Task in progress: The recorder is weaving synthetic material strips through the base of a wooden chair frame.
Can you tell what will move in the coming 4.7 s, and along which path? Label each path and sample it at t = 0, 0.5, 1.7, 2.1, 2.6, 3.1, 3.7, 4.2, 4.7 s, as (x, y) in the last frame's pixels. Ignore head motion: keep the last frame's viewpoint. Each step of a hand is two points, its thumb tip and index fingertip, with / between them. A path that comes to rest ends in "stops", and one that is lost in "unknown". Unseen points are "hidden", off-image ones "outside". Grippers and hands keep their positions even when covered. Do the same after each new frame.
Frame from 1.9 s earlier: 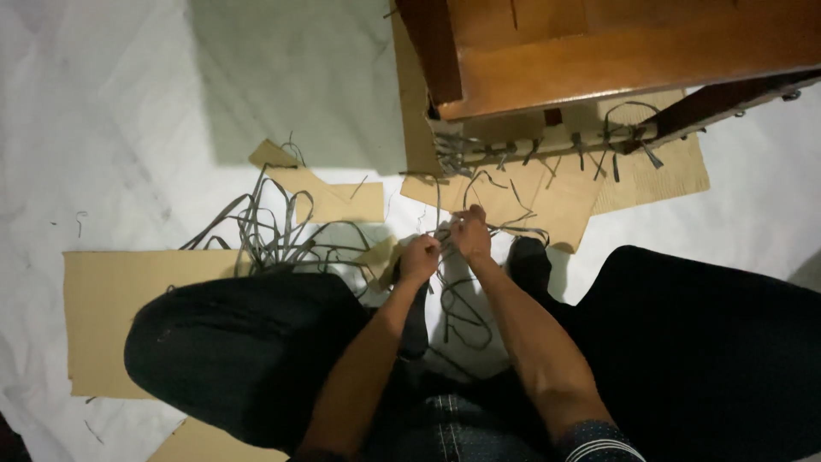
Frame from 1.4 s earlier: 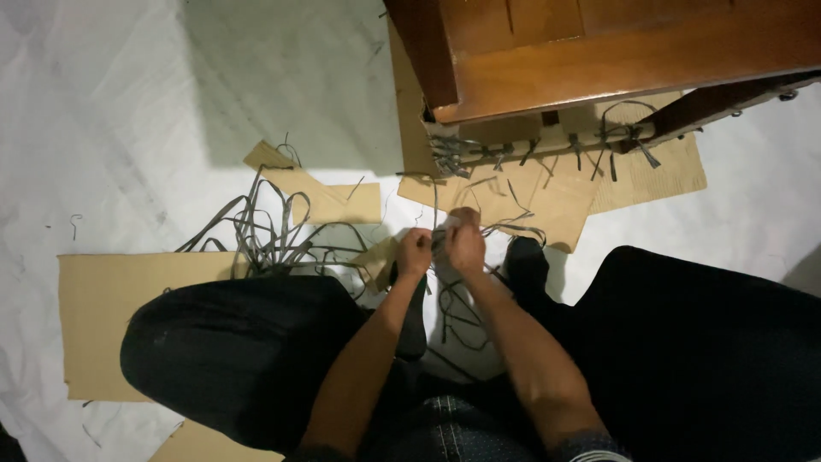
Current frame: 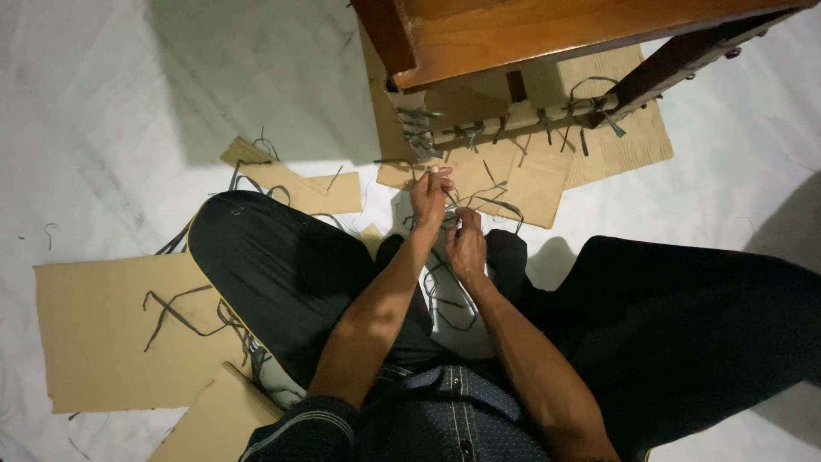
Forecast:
dark grey synthetic strip: (450, 203) (451, 205) (458, 196) (457, 195) (455, 195) (456, 196) (463, 216) (463, 208) (546, 116)
left hand: (435, 168)/(450, 169) (432, 170)/(449, 178) (457, 178)/(471, 188) (456, 177)/(468, 186) (450, 174)/(464, 183) (450, 174)/(464, 183) (380, 205)/(370, 188) (259, 210)/(251, 213) (233, 123)/(180, 77)
right hand: (453, 227)/(455, 212) (453, 230)/(454, 214) (461, 202)/(451, 207) (461, 200)/(452, 207) (459, 200)/(452, 209) (457, 200)/(452, 209) (469, 211)/(462, 218) (466, 202)/(461, 210) (546, 110)/(545, 116)

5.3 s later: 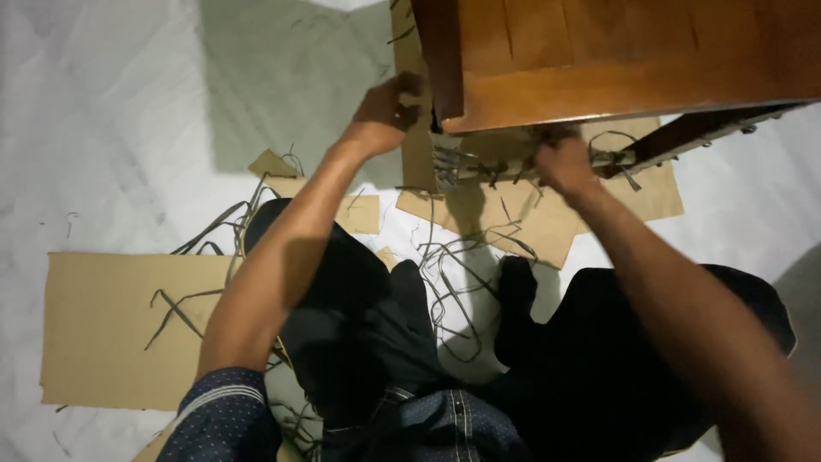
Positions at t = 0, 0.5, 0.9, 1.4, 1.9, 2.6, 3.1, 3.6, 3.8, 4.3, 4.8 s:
dark grey synthetic strip: (534, 157) (480, 139) (433, 124) (432, 111) (425, 123) (428, 162) (432, 165) (433, 154) (436, 155) (435, 157) (441, 152)
left hand: (409, 116)/(421, 92) (422, 114)/(436, 87) (424, 97)/(439, 102) (408, 110)/(420, 106) (410, 143)/(409, 141) (417, 178)/(420, 173) (427, 176)/(429, 173) (427, 159)/(424, 154) (431, 158)/(428, 159) (431, 157)/(434, 156) (418, 148)/(418, 148)
right hand: (543, 153)/(536, 151) (474, 134)/(482, 134) (477, 132)/(473, 143) (483, 141)/(478, 140) (468, 162)/(465, 170) (446, 160)/(438, 152) (439, 166)/(429, 156) (439, 163)/(437, 162) (447, 156)/(446, 161) (440, 162)/(436, 164) (464, 157)/(464, 161)

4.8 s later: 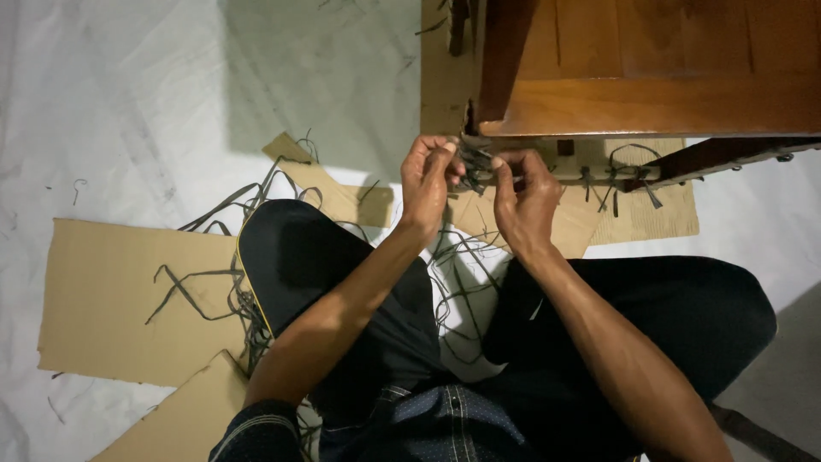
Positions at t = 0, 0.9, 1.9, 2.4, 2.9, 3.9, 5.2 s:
left hand: (452, 145)/(451, 144) (444, 137)/(443, 137) (467, 155)/(457, 148) (470, 157)/(469, 157) (472, 159)/(469, 157) (467, 158)/(465, 169) (474, 163)/(471, 158)
right hand: (498, 158)/(498, 162) (485, 157)/(503, 162) (494, 158)/(493, 158) (487, 162)/(482, 162) (485, 164)/(480, 164) (475, 168)/(475, 173) (486, 161)/(479, 165)

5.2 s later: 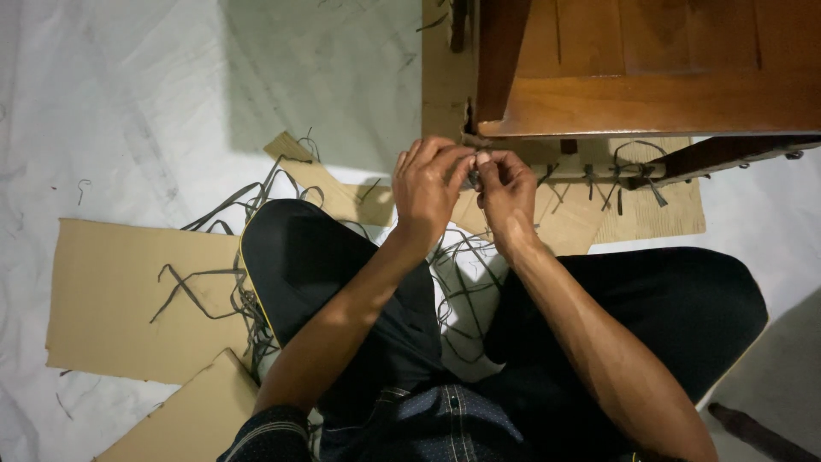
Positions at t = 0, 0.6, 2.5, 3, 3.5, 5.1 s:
dark grey synthetic strip: (476, 157) (479, 159) (510, 148) (510, 148) (510, 148) hidden
right hand: (485, 158)/(478, 163) (490, 156)/(481, 164) outside outside outside (782, 250)/(769, 246)

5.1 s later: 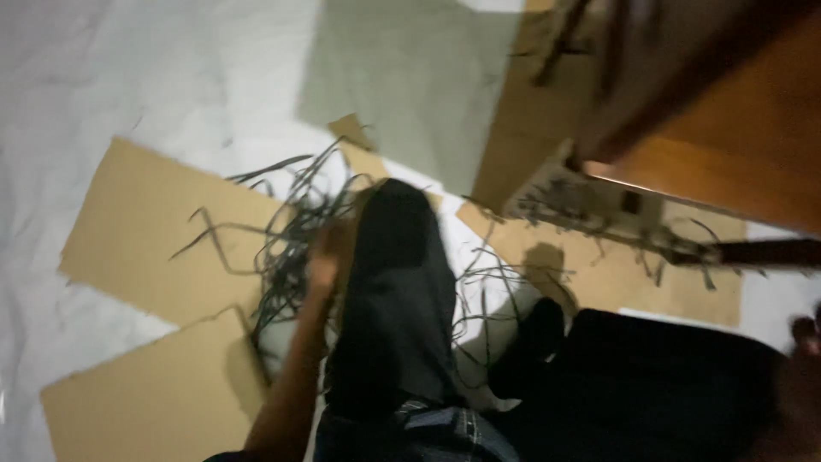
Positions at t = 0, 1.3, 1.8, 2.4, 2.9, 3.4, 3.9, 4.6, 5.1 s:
dark grey synthetic strip: hidden hidden hidden hidden (439, 78) (595, 222) (590, 216) (651, 240) outside
left hand: (346, 239)/(344, 222) (403, 232)/(412, 213) (372, 198)/(379, 173) (357, 160)/(353, 131) (432, 99)/(428, 70) (588, 221)/(597, 217) (585, 188)/(597, 189) (529, 115)/(540, 119) (610, 31)/outside
right hand: (805, 331)/(793, 324) (761, 273)/(765, 272) (737, 246)/(742, 248) (687, 209)/(683, 205) (679, 212)/(684, 208) (555, 264)/(562, 250) (613, 270)/(601, 282) (729, 303)/(712, 312) outside

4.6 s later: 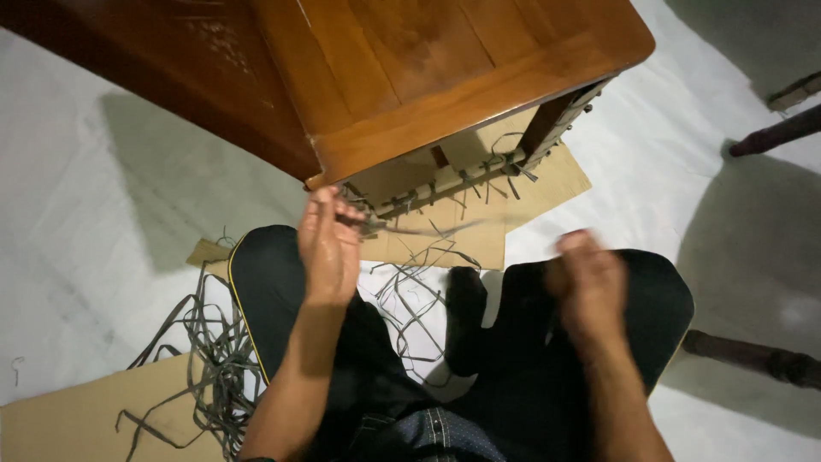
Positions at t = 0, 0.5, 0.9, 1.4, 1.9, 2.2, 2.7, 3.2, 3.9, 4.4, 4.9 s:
wooden chair: (417, 74) (417, 74) (428, 73) (425, 54) (425, 61) (419, 76) (425, 85) (455, 91) (437, 104) stops
dark grey synthetic strip: (481, 225) (655, 160) (604, 137) (588, 127) (583, 138) (586, 150) (600, 154) (639, 165) (627, 191) stops
left hand: (318, 194)/(331, 189) (287, 122)/(179, 110) (225, 76)/(171, 60) unknown
right hand: (570, 237)/(563, 253) (728, 75)/(717, 66) (646, 42)/(642, 34) (634, 23)/(636, 21) (631, 45)/(638, 38) (629, 65)/(632, 60) (634, 69)/(633, 61) (667, 126)/(658, 110) (643, 130)/(635, 145) (650, 122)/(625, 112) (648, 127)/(622, 125)

